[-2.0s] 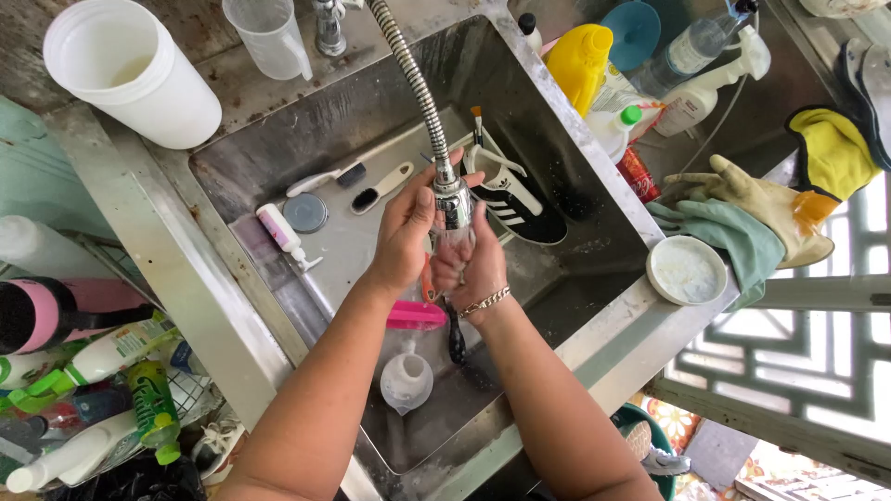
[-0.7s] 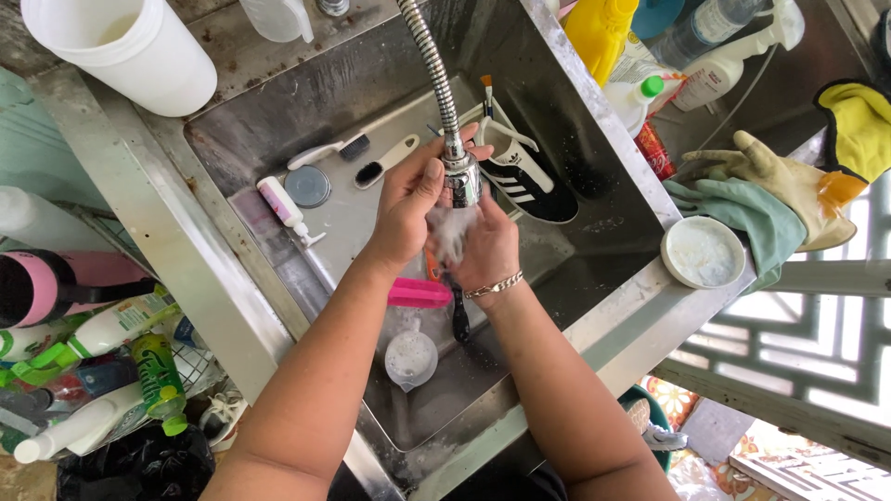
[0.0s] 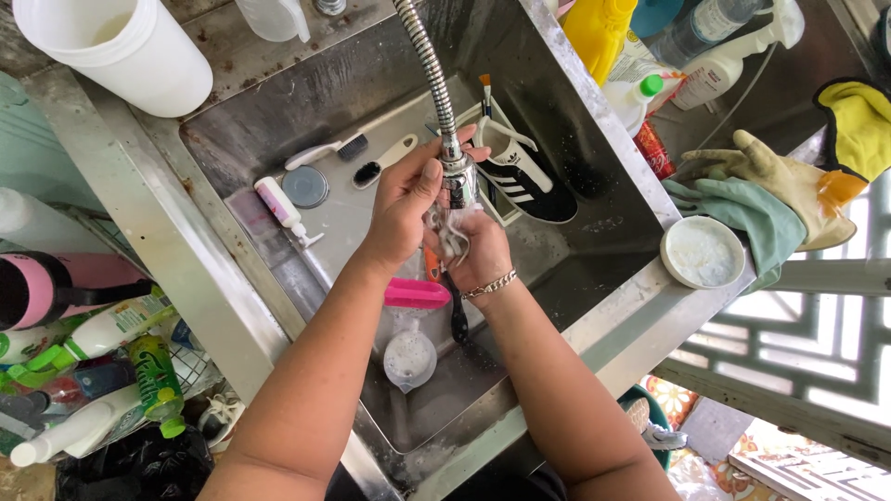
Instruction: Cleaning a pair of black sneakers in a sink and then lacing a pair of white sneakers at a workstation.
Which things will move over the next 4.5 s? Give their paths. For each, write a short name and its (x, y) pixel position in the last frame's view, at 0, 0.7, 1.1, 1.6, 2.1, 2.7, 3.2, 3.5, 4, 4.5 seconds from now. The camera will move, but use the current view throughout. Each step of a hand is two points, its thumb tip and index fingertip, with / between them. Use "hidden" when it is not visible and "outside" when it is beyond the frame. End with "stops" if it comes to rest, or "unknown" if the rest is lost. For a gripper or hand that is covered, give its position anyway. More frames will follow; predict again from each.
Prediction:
white shoelaces: (452, 237) (449, 223) (450, 230) (452, 239) (443, 244) (437, 217) (452, 226) (458, 216) (433, 208) (435, 212)
left hand: (435, 159)/(468, 132) (428, 159)/(466, 131) (408, 153)/(452, 156) (396, 148)/(453, 171) (394, 150)/(461, 172) (393, 152)/(414, 142) (426, 185)/(439, 188) (447, 202)/(444, 206) (397, 180)/(416, 181) (413, 177)/(438, 178)
right hand: (457, 211)/(441, 195) (447, 199)/(443, 212) (453, 232)/(465, 191) (458, 225)/(455, 221) (456, 215)/(441, 205) (464, 162)/(432, 180) (452, 182)/(436, 199) (451, 184)/(438, 195) (439, 193)/(425, 174) (422, 192)/(434, 185)

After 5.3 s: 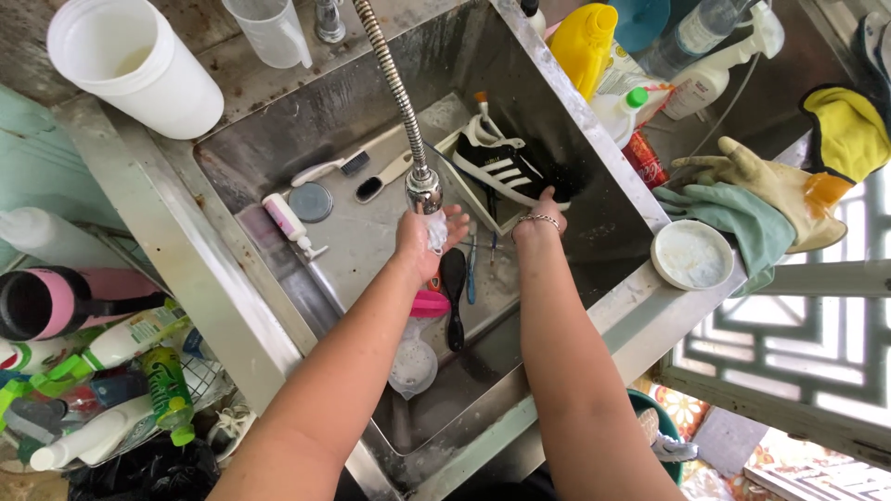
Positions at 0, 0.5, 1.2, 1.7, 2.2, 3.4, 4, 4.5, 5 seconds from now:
white shoelaces: (436, 231) hidden hidden hidden hidden (389, 255) (442, 254) (435, 234) (434, 257)
black sneaker with white stripes: (510, 170) (518, 169) (395, 309) (393, 328) (404, 306) (449, 216) (504, 228) (563, 208) (591, 221)
left hand: (429, 200)/(442, 201) (392, 201)/(405, 229) (398, 256)/(391, 275) (395, 274)/(385, 250) (396, 252)/(391, 236) (389, 217)/(405, 231) (431, 225)/(438, 218) (393, 203)/(432, 196) (381, 233)/(441, 213)
right hand: (549, 189)/(539, 194) (542, 165)/(545, 174) (437, 202)/(426, 210) (392, 268)/(409, 255) (407, 248)/(422, 231) (448, 200)/(466, 195) (498, 202)/(545, 192) (554, 191)/(608, 185) (585, 201)/(629, 195)

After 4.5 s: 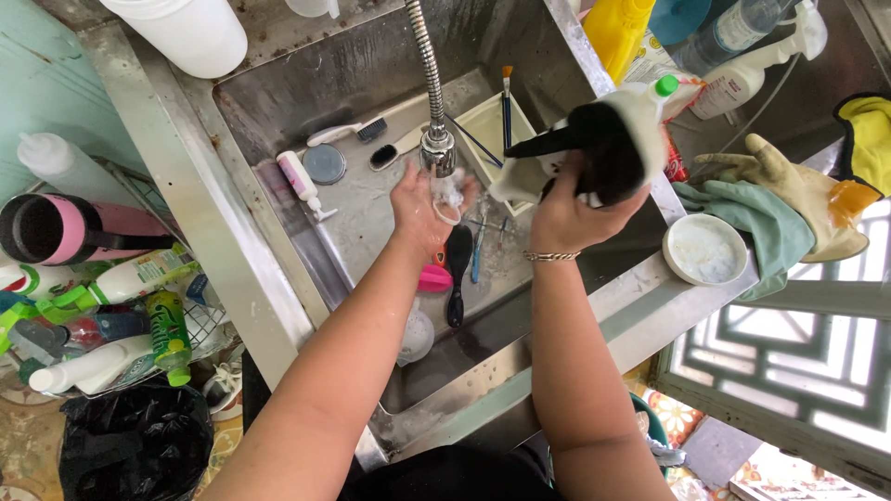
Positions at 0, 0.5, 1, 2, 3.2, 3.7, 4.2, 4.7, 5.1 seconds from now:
white shoelaces: (447, 198) (447, 212) (390, 262) (425, 247) (429, 270) (427, 271) (428, 272) (409, 265) (403, 252)
black sneaker with white stripes: (585, 153) (608, 182) (477, 363) (406, 482) (414, 462) (419, 460) (415, 461) (439, 444) (557, 313)
left hand: (409, 162)/(449, 159) (394, 184)/(457, 171) (271, 263)/(374, 212) (337, 246)/(397, 230) (395, 264)/(431, 252) (364, 271)/(425, 243) (349, 268)/(411, 241) (368, 236)/(403, 250) (385, 227)/(385, 258)
right hand: (574, 154)/(630, 151) (604, 171)/(650, 169) (536, 318)/(539, 295) (462, 465)/(463, 427) (461, 460)/(464, 425) (460, 460)/(466, 428) (463, 457)/(462, 426) (474, 448)/(548, 377) (596, 313)/(606, 280)

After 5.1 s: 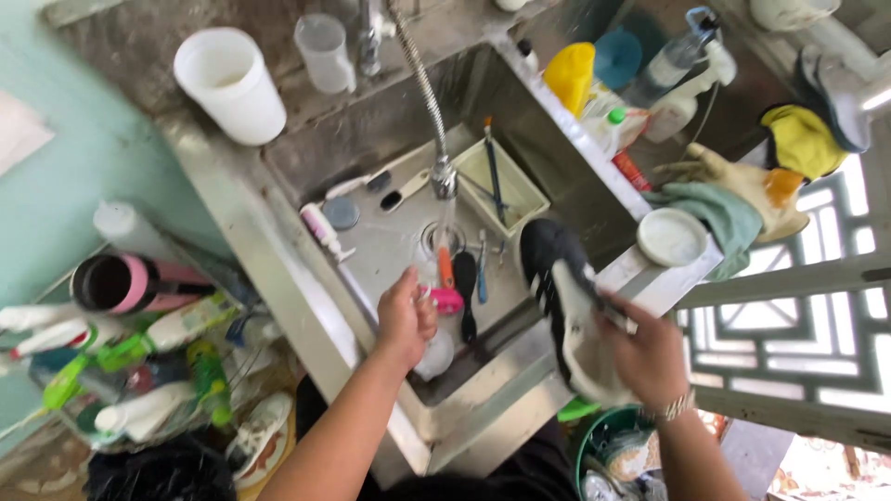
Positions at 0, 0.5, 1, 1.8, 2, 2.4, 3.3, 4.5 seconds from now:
white shoelaces: (422, 295) (436, 308) (243, 153) (243, 75) stops
black sneaker with white stripes: (571, 309) (587, 150) (577, 160) (579, 156) (581, 160) (503, 243) (499, 234) (499, 234)
white plastic jug: (600, 132) (600, 132) (600, 132) (600, 132) (600, 132) (600, 132) (661, 104) (311, 245)
green bottle cap: (615, 116) (615, 116) (615, 116) (615, 116) (615, 116) (615, 116) (688, 91) (140, 166)
left hand: (411, 270)/(413, 297) (436, 271)/(447, 270) (230, 102)/(240, 115) (212, 69)/(185, 13) (207, 133)/(200, 131) (352, 259)/(355, 253) (348, 283)/(344, 262) (164, 108)/(179, 169)
right hand: (601, 320)/(605, 292) (608, 145)/(606, 129) (598, 164)/(601, 150) (597, 161)/(607, 155) (600, 173)/(607, 164) (528, 251)/(526, 241) (657, 114)/(670, 116) (305, 250)/(352, 264)

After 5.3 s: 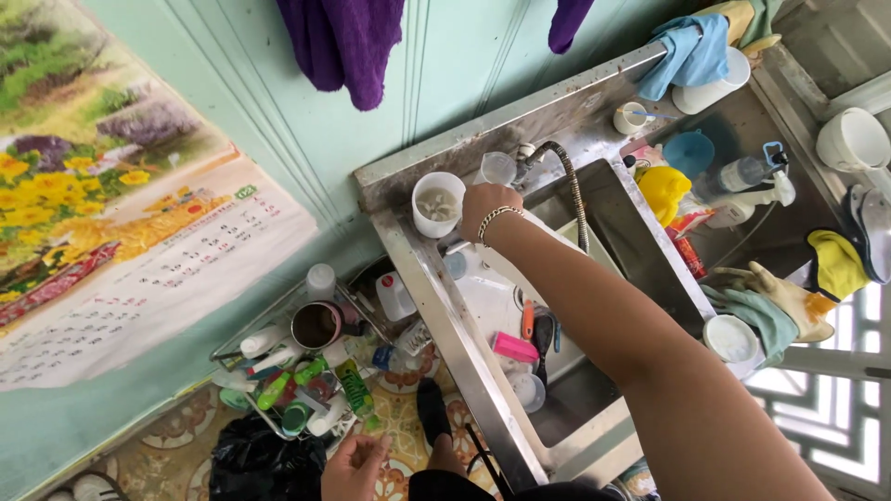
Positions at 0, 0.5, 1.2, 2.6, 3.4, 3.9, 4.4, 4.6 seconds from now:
white plastic jug: (546, 237) (545, 236) (528, 242) (619, 440) (554, 163) (527, 143) stops
green bottle cap: hidden hidden (374, 413) (678, 486) (593, 136) hidden hidden hidden
left hand: (381, 435)/(380, 451) (382, 425)/(382, 421) (379, 420)/(372, 407) (672, 493)/(703, 481) unknown
right hand: (470, 223)/(473, 208) (466, 234)/(471, 214) (460, 229)/(470, 211) (647, 484)/(667, 492) (574, 153)/(586, 165) (526, 172)/(537, 162) (472, 164)/(459, 166) (472, 160)/(454, 160)

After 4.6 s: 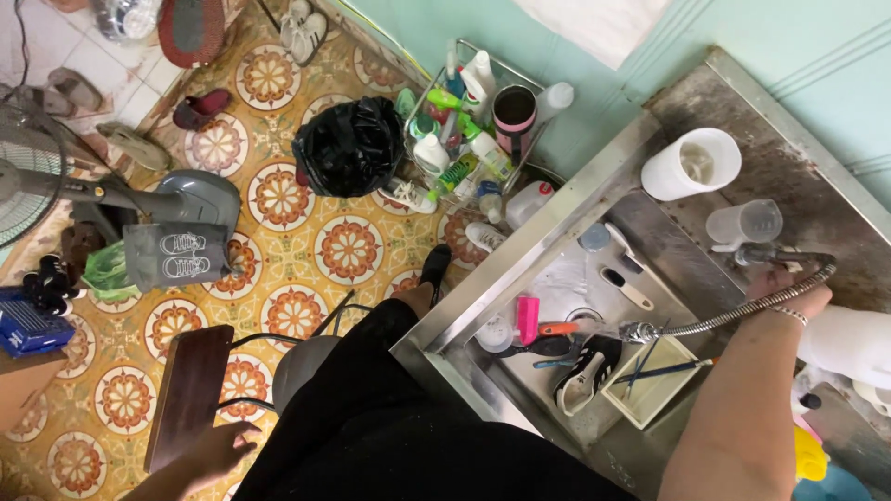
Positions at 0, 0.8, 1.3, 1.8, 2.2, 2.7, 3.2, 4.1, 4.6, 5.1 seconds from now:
white sneaker with grey panels: (408, 195) (408, 195) (408, 195) (405, 238) (398, 235) (366, 216) (370, 208) (482, 227) (477, 224) (447, 234)
white sneaker with grey panels: (486, 237) (486, 237) (486, 237) (486, 237) (423, 251) (366, 196) (339, 197) (438, 329) (405, 245) (362, 214)
left hand: (257, 448)/(260, 435) (358, 290)/(361, 287) (382, 283)/(383, 285) (388, 267)/(395, 253) (393, 275)/(389, 275) (364, 251)/(367, 265) (351, 220)/(362, 244) (421, 267)/(434, 254) (409, 227)/(431, 210) (392, 191)/(412, 209)
right hand: (816, 279)/(806, 257) (499, 321)/(497, 316) (459, 329)/(461, 331) (488, 364)/(499, 357) (456, 329)/(459, 322) (415, 315)/(421, 308) (425, 318)/(437, 323) (491, 416)/(497, 430) (462, 383)/(464, 404) (438, 375)/(442, 391)

